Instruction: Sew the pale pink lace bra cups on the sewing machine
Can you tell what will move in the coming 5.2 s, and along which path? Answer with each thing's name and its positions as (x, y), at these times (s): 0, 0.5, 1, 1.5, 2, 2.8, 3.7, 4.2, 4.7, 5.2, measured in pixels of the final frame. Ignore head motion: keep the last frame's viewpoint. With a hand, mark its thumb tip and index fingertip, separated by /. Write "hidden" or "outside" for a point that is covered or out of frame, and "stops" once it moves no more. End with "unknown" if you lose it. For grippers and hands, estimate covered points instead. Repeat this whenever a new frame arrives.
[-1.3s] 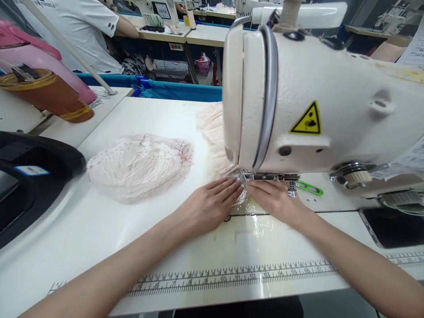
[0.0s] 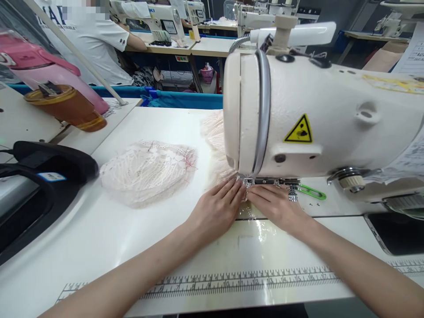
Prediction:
pale pink lace bra cup: (225, 174) (228, 173) (228, 170) (226, 171) (226, 169) (227, 166) (228, 175) stops
pale pink lace bra cup: (149, 172) (149, 172) (149, 172) (149, 172) (149, 172) (149, 172) (250, 235) (243, 229) (237, 217) (237, 213)
left hand: (239, 202)/(246, 189) (244, 203)/(251, 189) (246, 201)/(251, 187) (243, 202)/(248, 189) (245, 201)/(247, 186) (237, 194)/(241, 178) (259, 252)/(267, 242) (247, 221)/(256, 203) (245, 207)/(253, 190) (244, 203)/(251, 188)
right hand: (261, 196)/(246, 198) (262, 190)/(255, 191) (258, 187)/(253, 188) (254, 200)/(248, 192) (252, 200)/(249, 188) (260, 191)/(259, 190) (267, 186)/(259, 185) (268, 198)/(255, 202) (267, 196)/(251, 195) (266, 195)/(251, 193)

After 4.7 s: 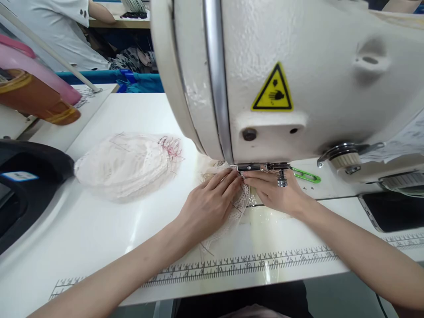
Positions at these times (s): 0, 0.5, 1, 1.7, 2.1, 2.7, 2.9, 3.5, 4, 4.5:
pale pink lace bra cup: (227, 207) (227, 202) (227, 201) (226, 201) (224, 201) (224, 202) (224, 201) (227, 196) stops
green thread snips: (305, 176) (305, 176) (305, 176) (305, 176) (305, 176) (305, 176) (305, 176) (302, 176) (298, 175) (295, 172)
left hand: (235, 196)/(243, 178) (233, 192)/(241, 176) (232, 194)/(243, 177) (241, 193)/(243, 176) (240, 193)/(242, 176) (239, 194)/(242, 177) (239, 191)/(241, 175) (241, 171)/(242, 168) (239, 170)/(242, 170) (237, 171)/(242, 173)
right hand: (258, 183)/(242, 183) (257, 182)/(241, 181) (255, 180)/(245, 180) (257, 181)/(246, 182) (258, 181)/(243, 181) (257, 183)/(243, 184) (259, 183)/(244, 182) (308, 178)/(298, 174) (303, 179)/(294, 172) (304, 179)/(294, 177)

